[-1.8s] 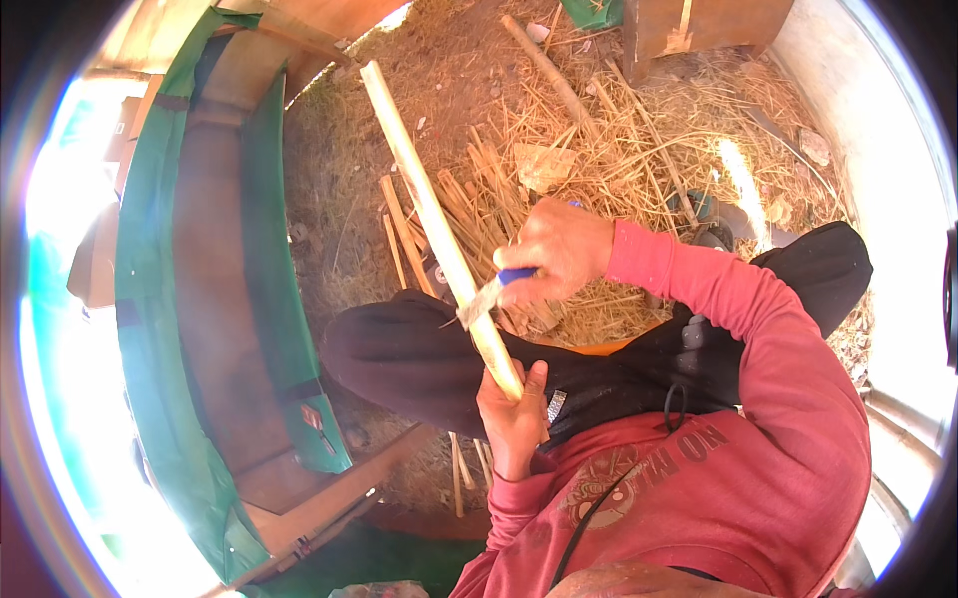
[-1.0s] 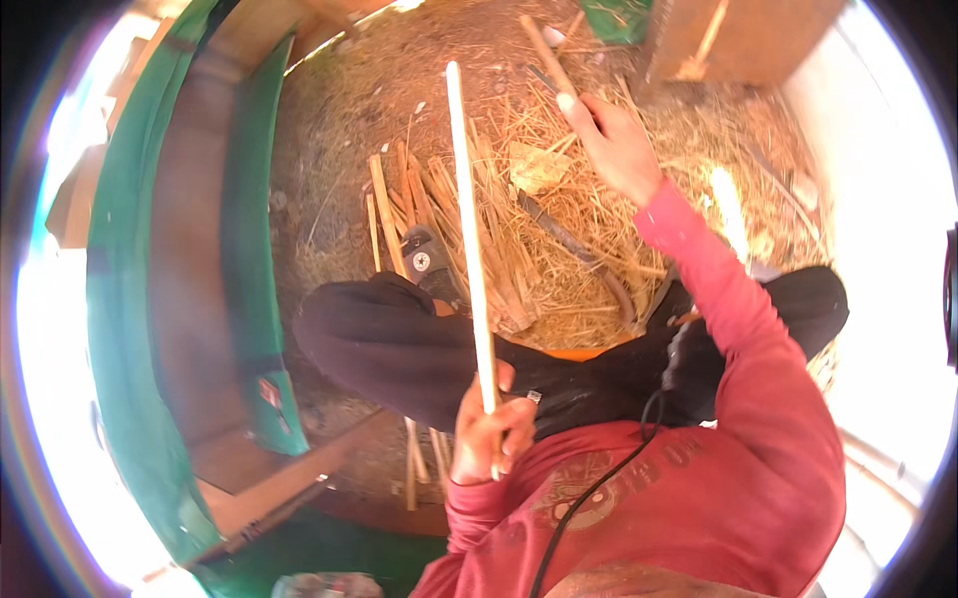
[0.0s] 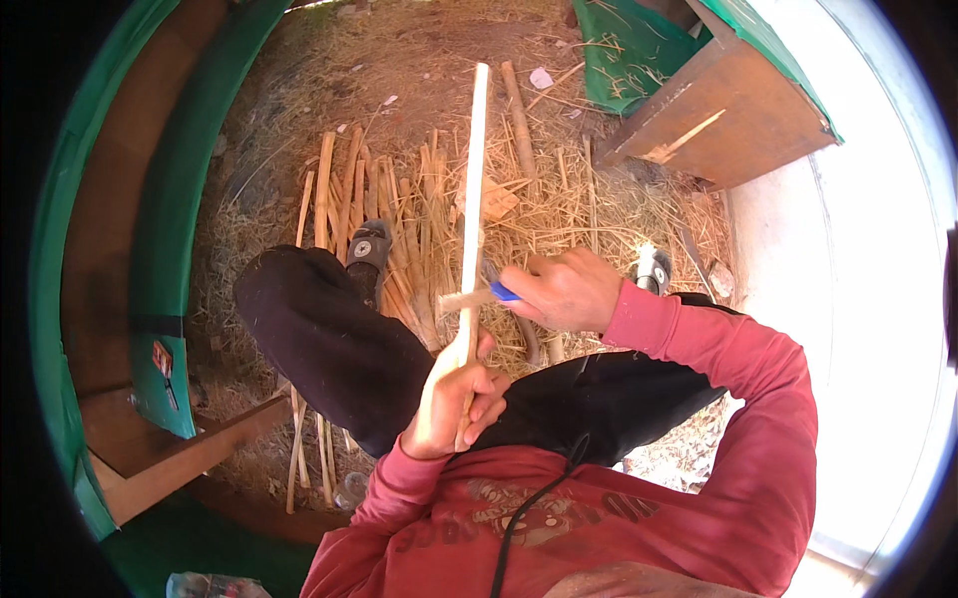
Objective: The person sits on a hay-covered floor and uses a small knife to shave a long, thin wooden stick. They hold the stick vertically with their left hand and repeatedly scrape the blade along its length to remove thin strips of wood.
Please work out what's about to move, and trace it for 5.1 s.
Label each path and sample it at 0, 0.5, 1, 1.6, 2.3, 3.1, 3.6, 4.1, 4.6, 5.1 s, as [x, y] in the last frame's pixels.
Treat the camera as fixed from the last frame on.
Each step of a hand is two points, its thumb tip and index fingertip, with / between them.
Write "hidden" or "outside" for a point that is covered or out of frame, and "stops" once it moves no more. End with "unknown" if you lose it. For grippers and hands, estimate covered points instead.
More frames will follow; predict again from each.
long pale wooden stick: [470, 257] [472, 285] [471, 299] [454, 302] [478, 299] [471, 288] [496, 278] [475, 285] [478, 305] [483, 311]
blue-handled knife: [501, 292] [548, 201] [503, 259] [519, 242] [517, 247] [542, 197] [544, 164] [617, 110] [624, 105] [561, 130]
left hand: [487, 376]/[487, 345] [490, 398]/[496, 353] [478, 430]/[475, 394] [464, 439]/[460, 406] [485, 449]/[480, 418] [490, 420]/[473, 411] [513, 415]/[492, 402] [479, 440]/[466, 424] [467, 462]/[458, 442] [469, 469]/[465, 454]
right hand: [506, 306]/[523, 281] [547, 219]/[562, 205] [508, 267]/[521, 251] [519, 256]/[532, 240] [523, 261]/[535, 242] [544, 209]/[553, 191] [548, 175]/[563, 163] [611, 116]/[618, 105] [620, 104]/[629, 106] [560, 145]/[575, 138]

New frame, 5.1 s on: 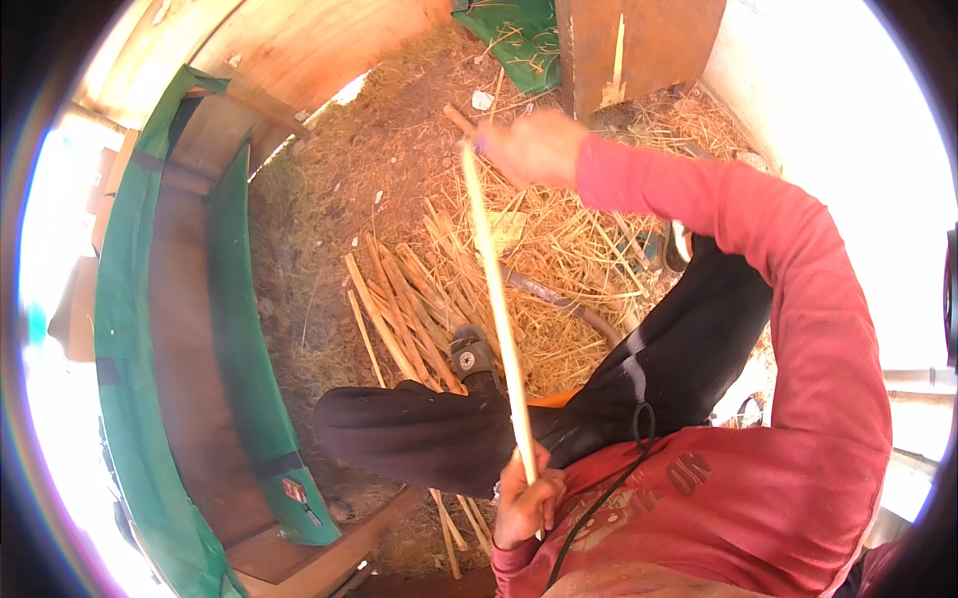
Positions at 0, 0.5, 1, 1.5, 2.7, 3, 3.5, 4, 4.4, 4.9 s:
long pale wooden stick: [506, 336] [443, 301] [461, 293] [503, 305] [552, 303] [488, 310] [477, 305] [537, 306] [464, 307] [476, 302]
blue-handled knife: [485, 145] [487, 160] [487, 268] [560, 82] [538, 116] [519, 169] [505, 303] [528, 78] [502, 305] [487, 202]
left hand: [554, 481]/[543, 469] [533, 410]/[509, 415] [544, 401]/[526, 408] [571, 451]/[550, 442] [582, 469]/[574, 449] [555, 404]/[541, 399] [541, 390]/[526, 385] [581, 400]/[566, 399] [532, 377]/[518, 377] [543, 382]/[528, 390]
right hand: [492, 157]/[502, 142] [492, 173]/[494, 152] [501, 275]/[503, 249] [563, 111]/[569, 101] [540, 121]/[548, 111] [517, 184]/[517, 163] [521, 304]/[510, 286] [528, 86]/[536, 77] [511, 323]/[518, 293] [487, 225]/[496, 199]

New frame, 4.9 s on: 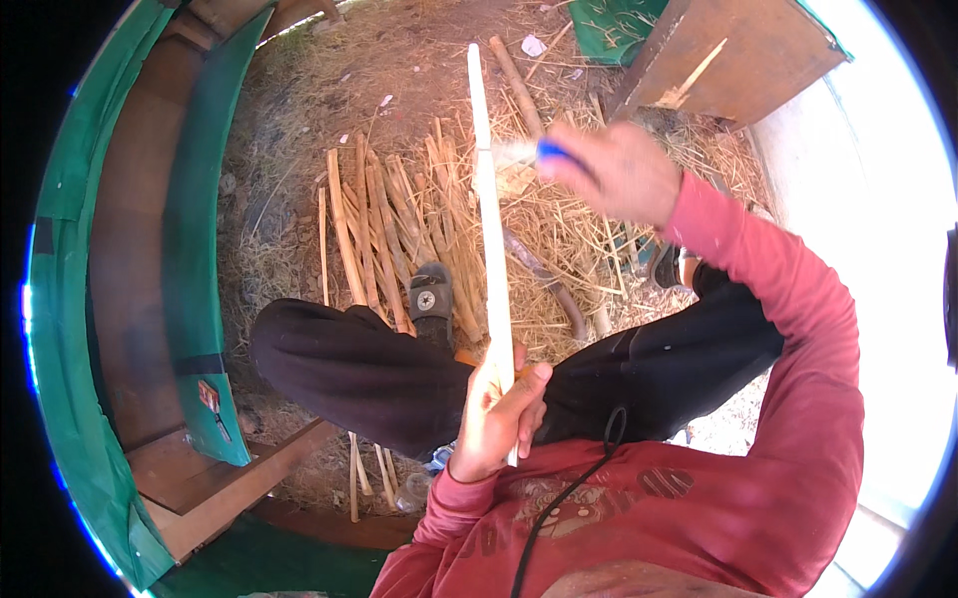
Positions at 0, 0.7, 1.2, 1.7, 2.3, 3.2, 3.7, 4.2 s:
long pale wooden stick: [494, 254] [500, 256] [486, 252] [497, 246] [510, 251] [524, 251] [487, 252] [501, 256]
blue-handled knife: [549, 151] [538, 211] [535, 268] [546, 189] [573, 117] [587, 77] [520, 242] [539, 225]
left hand: [543, 366]/[521, 370] [547, 371]/[528, 372] [542, 369]/[527, 370] [547, 364]/[533, 359] [553, 387]/[532, 391] [555, 390]/[536, 392] [539, 402]/[517, 391] [530, 419]/[512, 405]
right hand: [543, 175]/[556, 152] [543, 232]/[560, 209] [537, 285]/[557, 258] [545, 208]/[563, 201] [561, 126]/[549, 108] [589, 86]/[592, 98] [528, 230]/[546, 204] [548, 238]/[554, 214]

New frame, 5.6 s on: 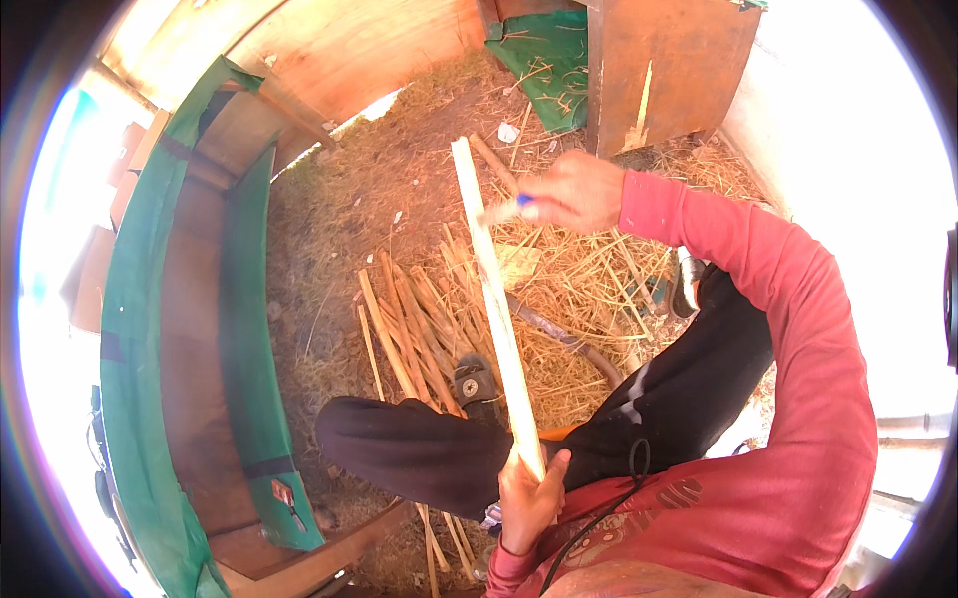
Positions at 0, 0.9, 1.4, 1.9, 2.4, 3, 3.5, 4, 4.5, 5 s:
long pale wooden stick: [501, 326] [518, 333] [497, 335] [475, 342] [495, 325] [507, 335] [480, 324] [475, 332] [508, 327] [511, 336]
blue-handled knife: [524, 202] [506, 156] [507, 206] [524, 201] [552, 158] [528, 139] [504, 258] [490, 250] [490, 173] [495, 145]
left hand: [566, 452]/[549, 462] [576, 480]/[554, 485] [553, 475]/[534, 472] [537, 464]/[522, 458] [543, 478]/[529, 464] [556, 475]/[542, 467] [560, 444]/[538, 453] [565, 449]/[542, 459] [581, 455]/[561, 460] [583, 464]/[562, 471]
right hand: [529, 209]/[534, 199] [513, 147]/[527, 161] [507, 210]/[511, 193] [517, 220]/[539, 211] [526, 144]/[565, 179] [515, 150]/[539, 150] [512, 283]/[524, 246] [494, 273]/[509, 235] [498, 198]/[516, 175] [494, 162]/[517, 152]

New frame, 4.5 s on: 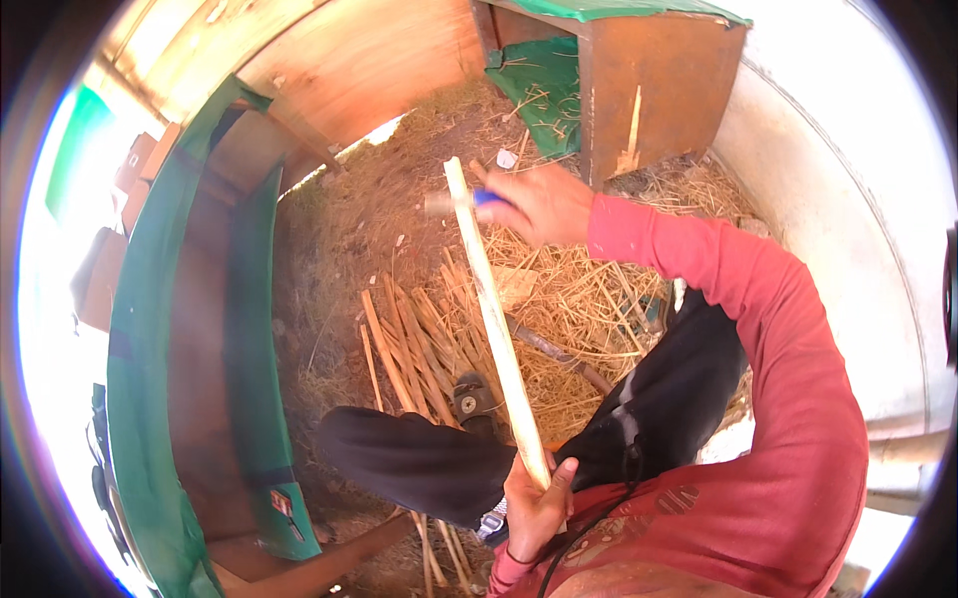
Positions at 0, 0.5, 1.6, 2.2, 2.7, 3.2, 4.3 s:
long pale wooden stick: [500, 339] [504, 349] [481, 344] [482, 338] [539, 332] [476, 327] [464, 354]
blue-handled knife: [484, 197] [488, 172] [474, 218] [488, 240] [519, 89] [487, 167] [498, 157]
left hand: [571, 460]/[551, 466] [573, 470]/[553, 477] [561, 463]/[540, 474] [558, 465]/[540, 478] [567, 486]/[547, 493] [545, 461]/[530, 472] [539, 476]/[521, 485]
right hand: [490, 220]/[507, 200] [487, 188]/[509, 178] [477, 213]/[493, 191] [489, 246]/[499, 222] [506, 108]/[527, 113] [483, 183]/[502, 164] [494, 165]/[514, 155]

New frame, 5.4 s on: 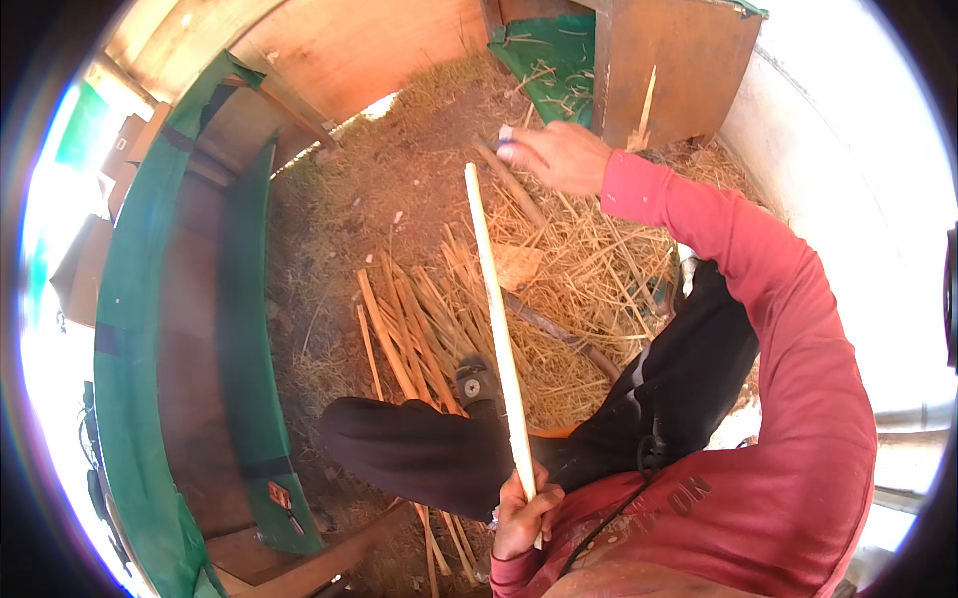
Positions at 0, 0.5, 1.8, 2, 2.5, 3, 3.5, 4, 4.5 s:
long pale wooden stick: [504, 351] [515, 341] [482, 313] [493, 303] [501, 296] [504, 302] [509, 310] [513, 324] [523, 324]
blue-handled knife: [504, 144] [561, 104] [529, 177] [531, 188] [542, 178] [526, 252] [520, 245] [519, 197] [543, 137]
left hand: [558, 488]/[539, 486] [567, 500]/[556, 499] [546, 415]/[532, 412] [554, 401]/[540, 409] [568, 417]/[551, 424] [564, 443]/[552, 435] [564, 454]/[550, 444] [558, 463]/[551, 441] [558, 468]/[552, 445]
right hand: [513, 147]/[529, 149] [551, 110]/[575, 121] [531, 196]/[540, 172] [533, 209]/[545, 185] [540, 195]/[560, 174] [525, 253]/[538, 232] [522, 251]/[541, 235] [521, 211]/[538, 193] [532, 155]/[552, 158]

